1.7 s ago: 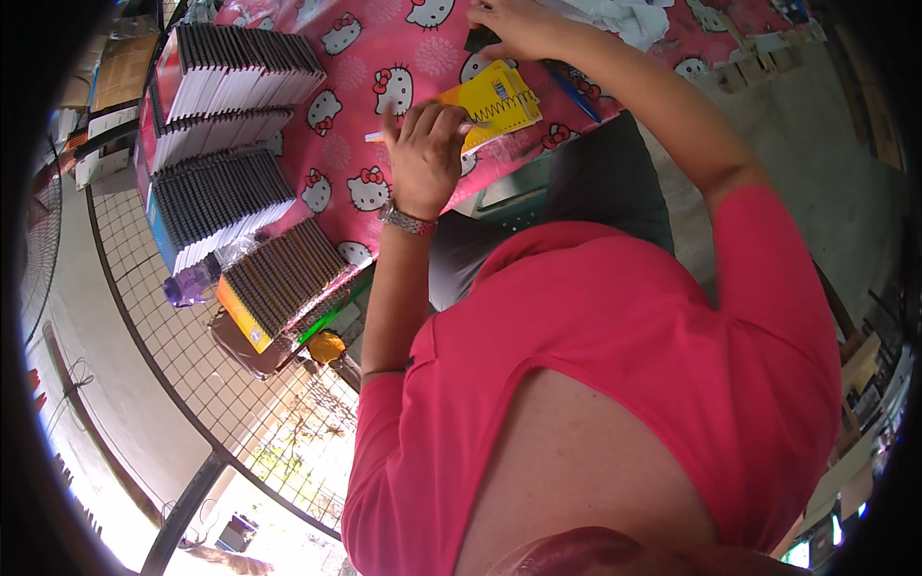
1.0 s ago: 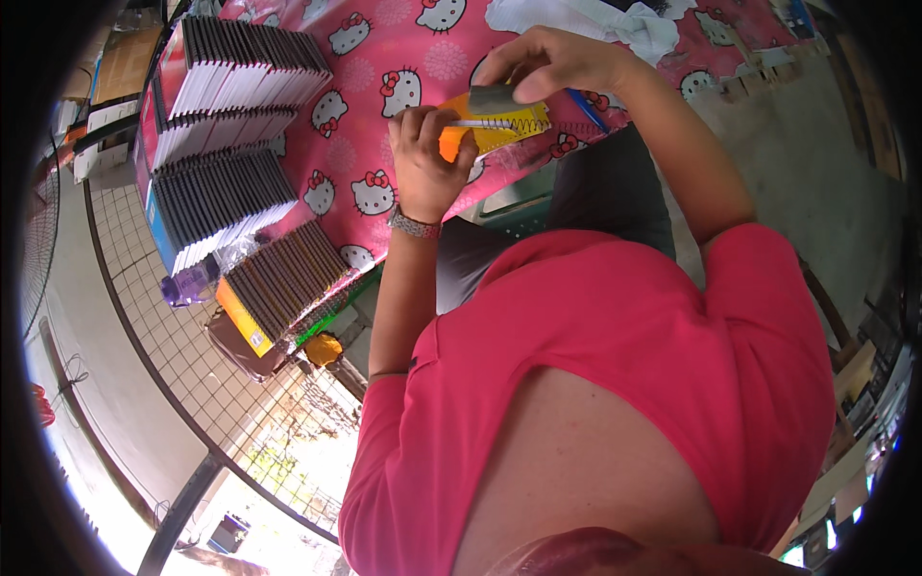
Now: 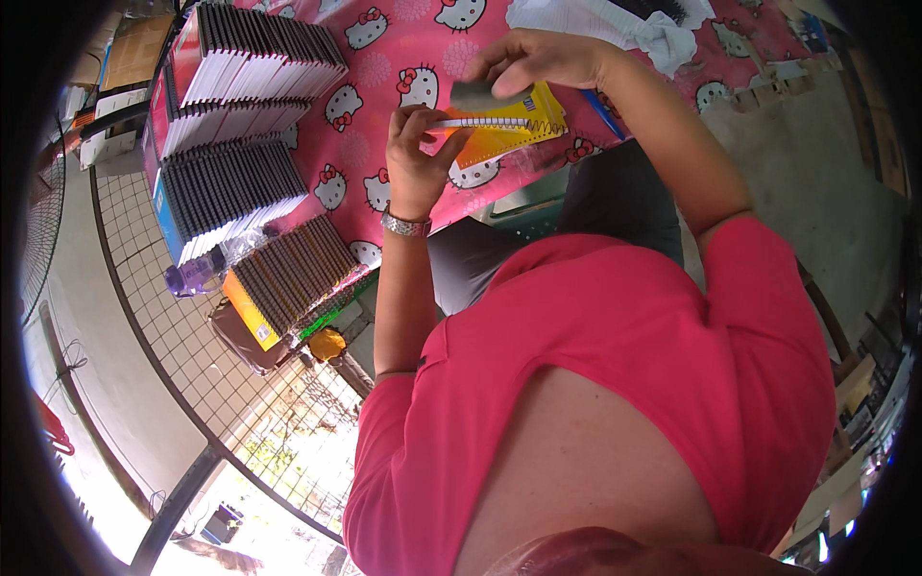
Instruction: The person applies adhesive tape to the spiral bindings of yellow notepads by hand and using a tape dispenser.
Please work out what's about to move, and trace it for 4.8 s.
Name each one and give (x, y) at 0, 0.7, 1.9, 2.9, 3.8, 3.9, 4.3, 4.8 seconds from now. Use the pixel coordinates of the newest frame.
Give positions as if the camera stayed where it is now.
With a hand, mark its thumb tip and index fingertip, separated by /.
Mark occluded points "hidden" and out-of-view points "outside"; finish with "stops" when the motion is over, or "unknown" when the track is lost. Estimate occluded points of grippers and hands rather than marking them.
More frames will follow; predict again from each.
yellow spiral notepad: (475, 125) (475, 123) (478, 100) (473, 94) (464, 93) (459, 99) (368, 173) (369, 176)
dark rubber grip pad: (481, 95) (457, 99) (510, 53) stops
blue-handled cutting pliers: (602, 111) hidden (593, 109) (463, 173) (479, 194) (484, 185) (606, 92) (625, 98)
left hand: (468, 130)/(448, 115) (458, 126)/(433, 108) (433, 111)/(425, 111) (431, 121)/(429, 115) (427, 128)/(427, 121) (415, 135)/(414, 128) (370, 188)/(343, 197) (501, 148)/(509, 126)
right hand: (494, 106)/(475, 99) (476, 90)/(447, 93) (592, 119)/(597, 75) (486, 173)/(462, 128) (476, 186)/(461, 149) (489, 169)/(475, 132) (599, 66)/(598, 41) outside

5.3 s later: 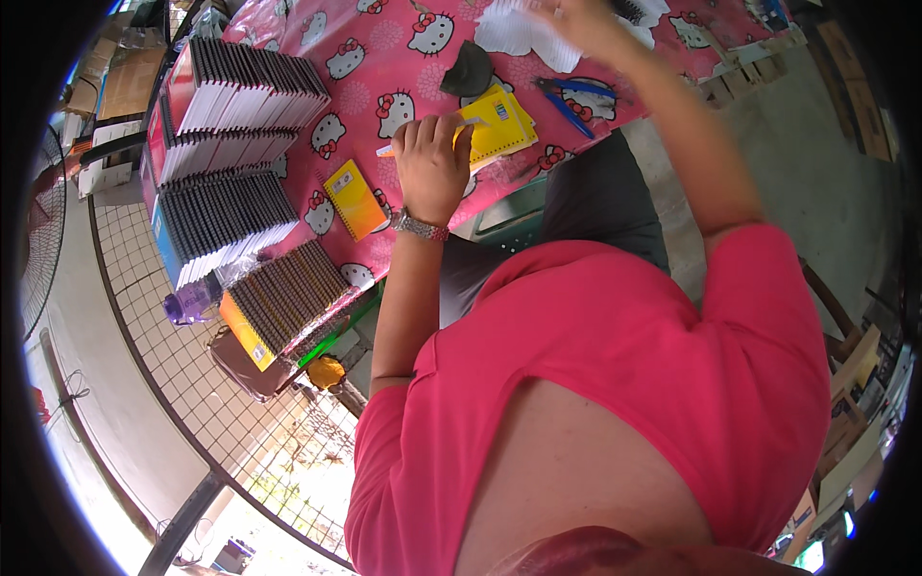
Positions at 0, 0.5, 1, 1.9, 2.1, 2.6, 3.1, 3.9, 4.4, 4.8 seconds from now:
yellow spiral notepad: (429, 143) (429, 145) (429, 146) (451, 144) (445, 144) (445, 145) (445, 138) (448, 133) (442, 114) (441, 111)
dark rubber grip pad: (467, 71) (467, 71) (467, 71) (479, 122) (478, 123) (449, 111) (429, 113) (431, 76) (459, 66) (459, 66)
blue-handled cutting pliers: (571, 99) (571, 99) (571, 99) (571, 99) (571, 99) (571, 99) hidden hidden (561, 101) (450, 170)
black spiral binding coil: hidden (482, 129) (495, 133) (503, 144) (500, 141) (492, 145) (476, 135) (452, 126) (435, 99) (435, 104)
left hand: (463, 131)/(455, 120) (464, 139)/(455, 129) (476, 140)/(470, 124) (474, 149)/(453, 135) (474, 150)/(453, 136) (439, 152)/(423, 136) (434, 146)/(414, 129) (421, 144)/(398, 132) (426, 142)/(406, 143) (419, 146)/(410, 141)
right hand: (529, 22)/(522, 12) (490, 127)/(475, 121) (489, 133)/(482, 110) (497, 115)/(468, 118) (500, 129)/(466, 123) (471, 130)/(447, 122) (448, 117)/(410, 116) (435, 90)/(433, 70) (565, 116)/(565, 83) (479, 193)/(455, 143)

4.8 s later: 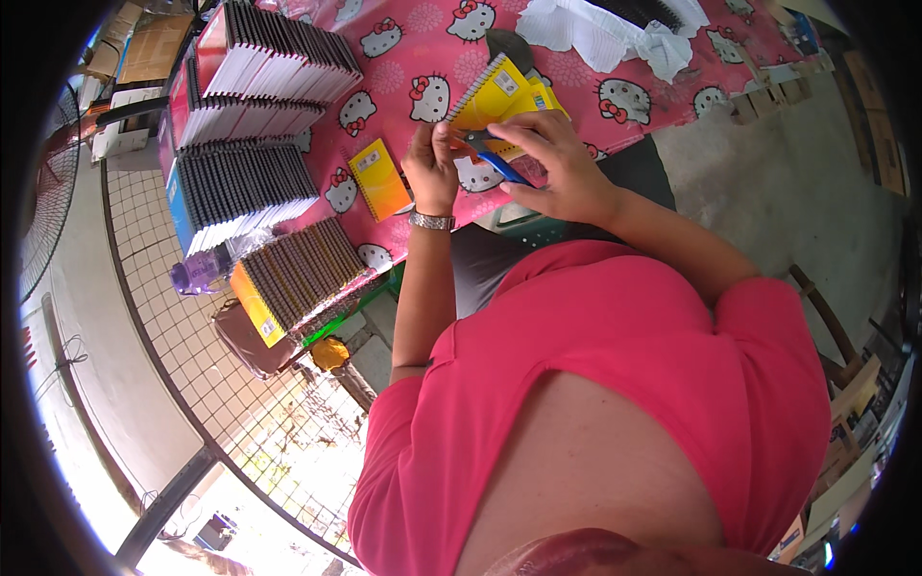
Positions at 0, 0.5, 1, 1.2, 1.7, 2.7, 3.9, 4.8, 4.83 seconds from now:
yellow spiral notepad: (483, 95) (478, 90) (466, 91) (478, 92) (401, 134) (381, 180) stops
yellow spiral notepad: (533, 101) (533, 101) (533, 101) (533, 101) (533, 101) (509, 114) (473, 111) (474, 123) (474, 123)
blue-handled cutting pliers: (493, 153) (486, 152) (481, 156) (481, 153) (559, 107) (625, 96) stops
black spiral binding coil: (474, 88) (464, 86) (450, 84) (464, 89) (402, 131) hidden hidden hidden hidden
left hand: (453, 129)/(444, 123) (441, 120)/(440, 130) (441, 129)/(436, 133) (442, 130)/(443, 126) (375, 150)/(377, 136) (506, 149)/(514, 136) (499, 117)/(494, 100) (502, 126)/(498, 114) (502, 126)/(499, 114)
right hand: (514, 181)/(497, 127) (498, 182)/(479, 134) (498, 182)/(475, 136) (496, 177)/(473, 134) (558, 139)/(550, 99) outside (537, 122)/(525, 87) (540, 122)/(527, 110) (540, 123)/(527, 110)

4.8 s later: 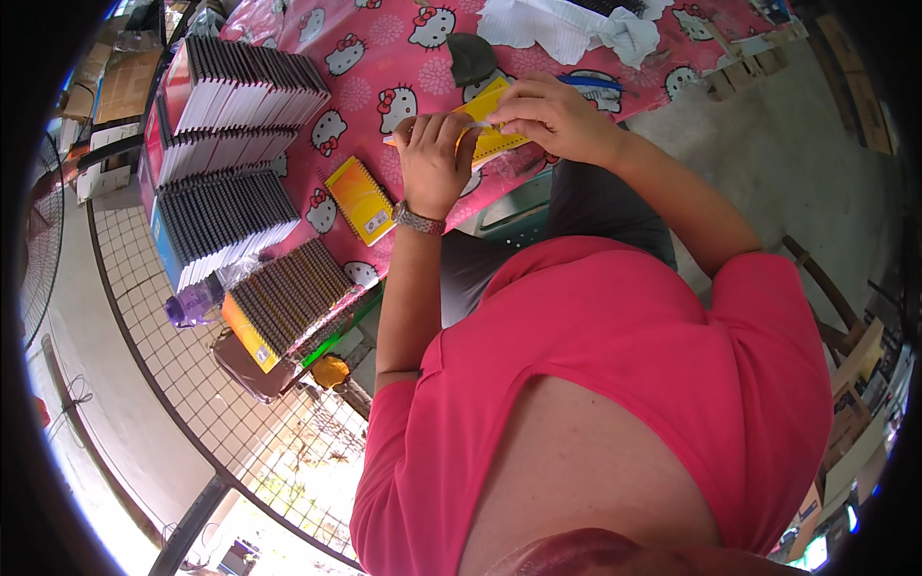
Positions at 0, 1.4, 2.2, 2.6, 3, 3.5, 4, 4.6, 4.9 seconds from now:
yellow spiral notepad: (436, 134) (448, 142) (455, 136) (460, 134) (461, 130) (452, 116) (455, 111) (411, 130) (356, 206)
dark rubber grip pad: (471, 59) (476, 91) (468, 112) (449, 111) (456, 74) (474, 53) stops
blue-handled cutting pliers: (588, 85) (588, 85) (588, 85) (583, 93) (579, 98) (577, 103) (442, 176) (481, 174) (522, 138)
black spiral binding coil: (490, 124) (498, 142) (495, 131) (484, 133) (480, 128) (453, 108) (448, 103) (391, 127) hidden
left hand: (471, 131)/(467, 119) (475, 149)/(457, 133) (442, 143)/(429, 123) (441, 142)/(427, 123) (432, 139)/(422, 127) (427, 132)/(412, 125) (418, 143)/(416, 137) (378, 177)/(371, 168) (351, 230)/(339, 226)
right hand: (508, 124)/(494, 113) (494, 111)/(459, 96) (492, 131)/(443, 128) (481, 126)/(437, 122) (470, 100)/(447, 75) (581, 120)/(585, 80) (474, 197)/(450, 146) (498, 185)/(482, 148) (545, 119)/(537, 79)

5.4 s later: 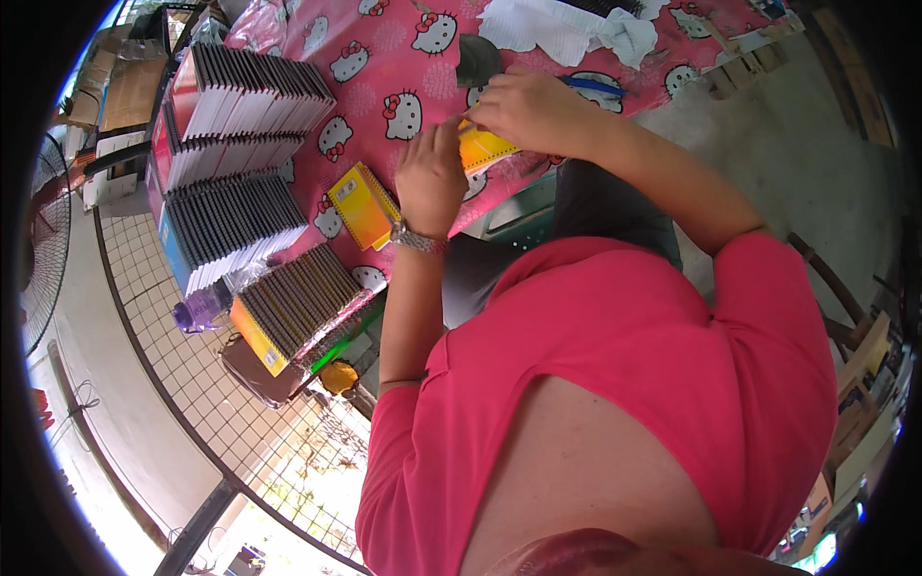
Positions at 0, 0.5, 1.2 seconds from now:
yellow spiral notepad: (470, 141) (461, 117) (456, 137)
left hand: (462, 146)/(460, 127) (467, 127)/(470, 107) (502, 131)/(478, 130)
right hand: (494, 130)/(477, 115) (508, 118)/(484, 77) outside

